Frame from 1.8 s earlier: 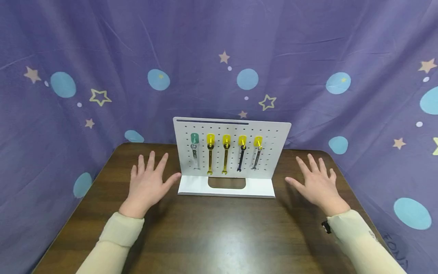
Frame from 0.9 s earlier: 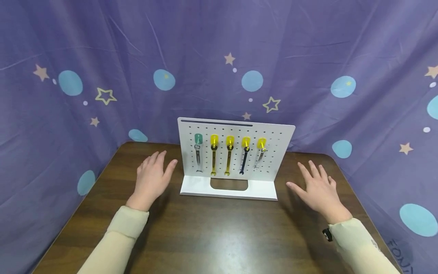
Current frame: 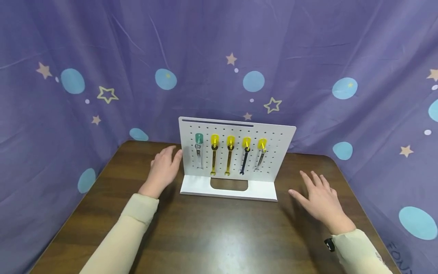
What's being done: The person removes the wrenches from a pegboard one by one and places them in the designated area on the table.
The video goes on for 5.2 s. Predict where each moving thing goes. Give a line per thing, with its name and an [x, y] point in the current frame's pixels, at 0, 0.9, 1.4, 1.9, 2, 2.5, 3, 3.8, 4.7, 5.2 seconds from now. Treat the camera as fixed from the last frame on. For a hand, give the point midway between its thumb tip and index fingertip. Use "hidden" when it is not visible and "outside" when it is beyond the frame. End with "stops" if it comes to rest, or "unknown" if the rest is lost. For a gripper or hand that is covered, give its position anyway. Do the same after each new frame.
left hand: [173, 147] [179, 140] stops
right hand: [291, 180] [288, 183] [288, 184] [284, 182] [283, 181] [276, 176] [270, 169] [260, 161] [254, 159] [254, 162]

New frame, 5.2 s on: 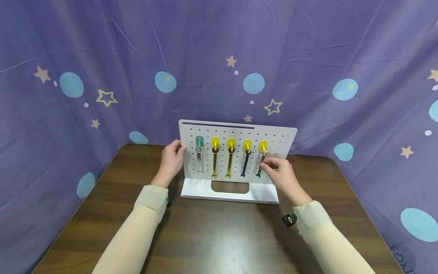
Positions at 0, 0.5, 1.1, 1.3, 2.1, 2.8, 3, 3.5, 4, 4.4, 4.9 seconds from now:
silver wrench: [261, 165] [262, 166] [264, 169] [264, 170] [265, 171] [266, 170] [266, 170] [266, 170] [267, 171] [269, 173] [272, 177]
right hand: [256, 164] [257, 165] [258, 167] [259, 167] [260, 168] [260, 166] [260, 166] [261, 166] [262, 167] [263, 168] [266, 172]

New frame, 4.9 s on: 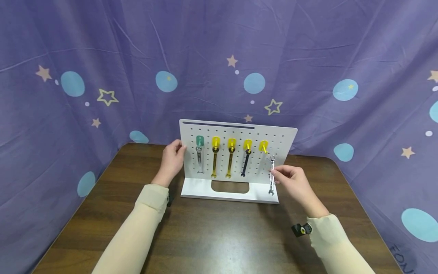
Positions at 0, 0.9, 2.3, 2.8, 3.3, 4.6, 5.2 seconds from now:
silver wrench: [272, 177] [276, 183] [284, 191] [286, 195] [286, 200] [289, 208] [288, 210]
right hand: [266, 171] [270, 180] [279, 186] [281, 191] [280, 195] [282, 205] [283, 207]

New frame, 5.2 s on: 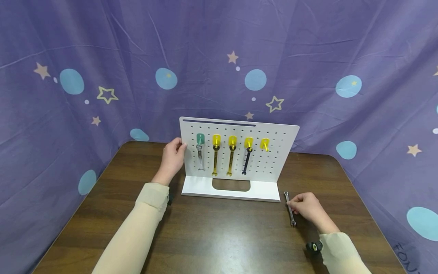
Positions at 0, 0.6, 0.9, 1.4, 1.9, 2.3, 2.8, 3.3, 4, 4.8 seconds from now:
right hand: [284, 205] [285, 207] [286, 204] [285, 199] [283, 191] [280, 186] [274, 184] [268, 181] [263, 179] [258, 176]

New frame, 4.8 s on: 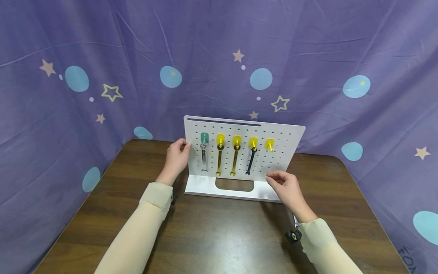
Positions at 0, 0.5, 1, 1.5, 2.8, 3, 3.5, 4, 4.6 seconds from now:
right hand: [262, 177] [260, 177] [259, 175] [257, 174] [249, 166] [246, 165] [245, 163] [245, 163] [246, 167]

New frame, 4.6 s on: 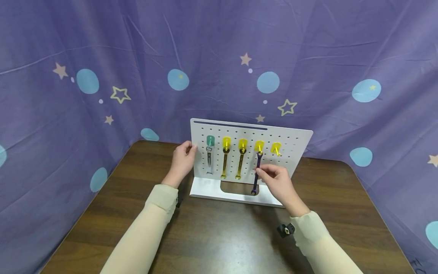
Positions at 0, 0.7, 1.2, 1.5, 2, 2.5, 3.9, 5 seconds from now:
purple wrench: [257, 174] [258, 174] [258, 175] [258, 174] [259, 174] [260, 177] [268, 184] [279, 190]
right hand: [252, 170] [251, 170] [252, 170] [252, 170] [253, 170] [254, 172] [262, 180] [273, 185]

